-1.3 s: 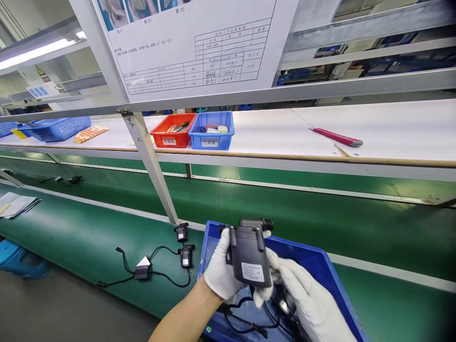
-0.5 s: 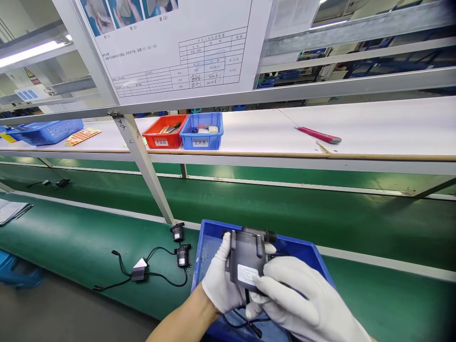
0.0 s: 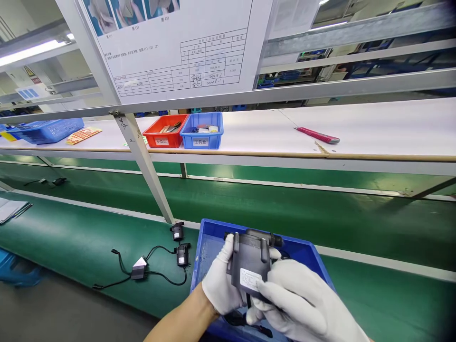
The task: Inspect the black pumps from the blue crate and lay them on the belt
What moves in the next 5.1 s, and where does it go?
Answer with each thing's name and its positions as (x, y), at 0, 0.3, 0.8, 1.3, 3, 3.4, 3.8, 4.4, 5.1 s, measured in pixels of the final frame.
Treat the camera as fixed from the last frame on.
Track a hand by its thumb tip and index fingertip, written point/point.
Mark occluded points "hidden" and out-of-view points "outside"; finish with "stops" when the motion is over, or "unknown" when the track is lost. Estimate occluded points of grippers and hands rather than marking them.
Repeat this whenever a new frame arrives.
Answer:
black pump with cable: (251, 260) (250, 262) (253, 266) (249, 253) (291, 151) (261, 165) (248, 172) (214, 191) (214, 191)
left hand: (229, 232)/(279, 256) (226, 231)/(275, 255) (232, 236)/(277, 254) (250, 257)/(248, 227) (213, 205)/(219, 201) (215, 206)/(215, 202) (202, 200)/(202, 197) (251, 284)/(256, 289) (267, 309)/(263, 311)
right hand: (264, 292)/(258, 296) (267, 295)/(271, 314) (269, 281)/(288, 302) (257, 276)/(262, 254) (324, 211)/(318, 210) (256, 199)/(258, 200) unknown

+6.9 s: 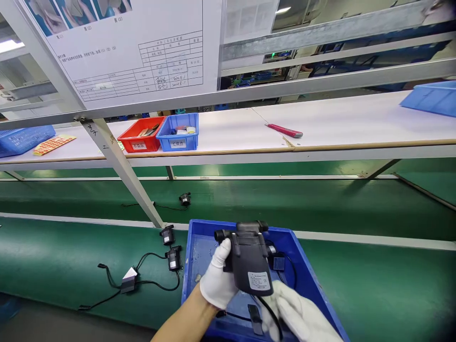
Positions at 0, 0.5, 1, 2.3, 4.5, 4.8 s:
black pump with cable: (249, 258) (280, 283) (274, 280) (270, 256) hidden (260, 193)
left hand: (227, 237)/(258, 238) outside/(247, 250) outside/(225, 240) (225, 259)/(226, 238) (221, 207)/(221, 203) (210, 225)/(211, 223)

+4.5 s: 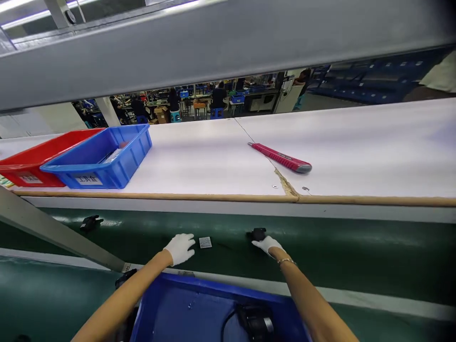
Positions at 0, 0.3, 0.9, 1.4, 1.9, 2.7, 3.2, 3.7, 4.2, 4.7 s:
black pump with cable: (255, 320) (255, 320) (244, 323) outside outside hidden hidden hidden hidden hidden
left hand: (196, 251)/(196, 243) (168, 294)/(174, 285) outside outside outside unknown

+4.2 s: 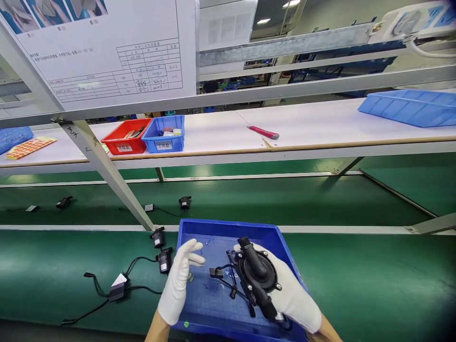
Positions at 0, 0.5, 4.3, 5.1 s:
black pump with cable: (258, 273) (267, 267) (230, 197) (230, 197)
black pump with cable: (271, 304) (271, 304) (244, 264) (234, 242)
left hand: (182, 257)/(194, 242) (189, 255)/(199, 245) (246, 261)/(248, 262) (218, 222)/(246, 233)
right hand: (245, 281)/(237, 246) (267, 272)/(244, 260) (244, 267)/(245, 255) (257, 284)/(256, 310)

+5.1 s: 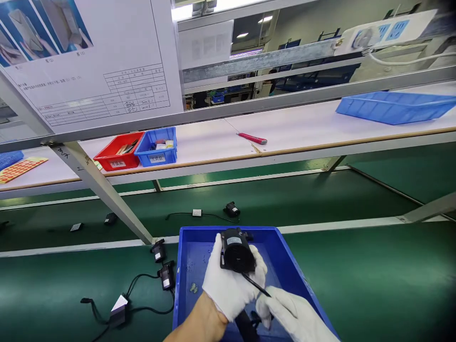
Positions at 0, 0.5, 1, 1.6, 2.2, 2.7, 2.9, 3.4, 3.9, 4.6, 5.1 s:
black pump with cable: (237, 251) (249, 269) (260, 284) (269, 289) (270, 297) (270, 297) (269, 297) (269, 291) (268, 290) (268, 289) (279, 291)
left hand: (218, 233)/(246, 242) (229, 243)/(256, 249) (267, 326)/(235, 247) (225, 296)/(226, 263) (231, 300)/(235, 278) (230, 296)/(235, 279) (230, 296)/(235, 280) (229, 291)/(234, 276) stops
right hand: (263, 297)/(265, 326) (273, 288)/(259, 284) (245, 292)/(244, 252) (256, 297)/(248, 257) (261, 305)/(248, 261) (259, 307)/(250, 265) (261, 308)/(249, 264) (260, 299)/(249, 262) (260, 298)/(247, 257) (259, 297)/(247, 256) (263, 292)/(251, 263)

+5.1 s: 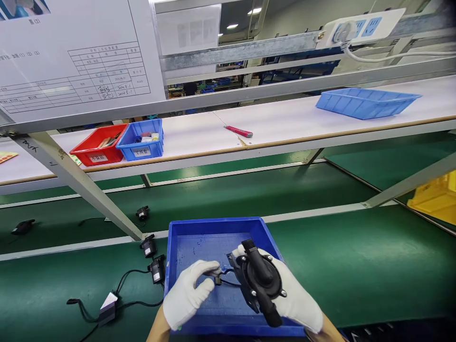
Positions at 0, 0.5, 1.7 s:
black pump with cable: (260, 277) (229, 245) (366, 186)
left hand: (213, 279)/(218, 267) (221, 256)/(216, 232) (230, 239)/(237, 268)
right hand: (245, 280)/(235, 254) (230, 252)/(225, 238) unknown

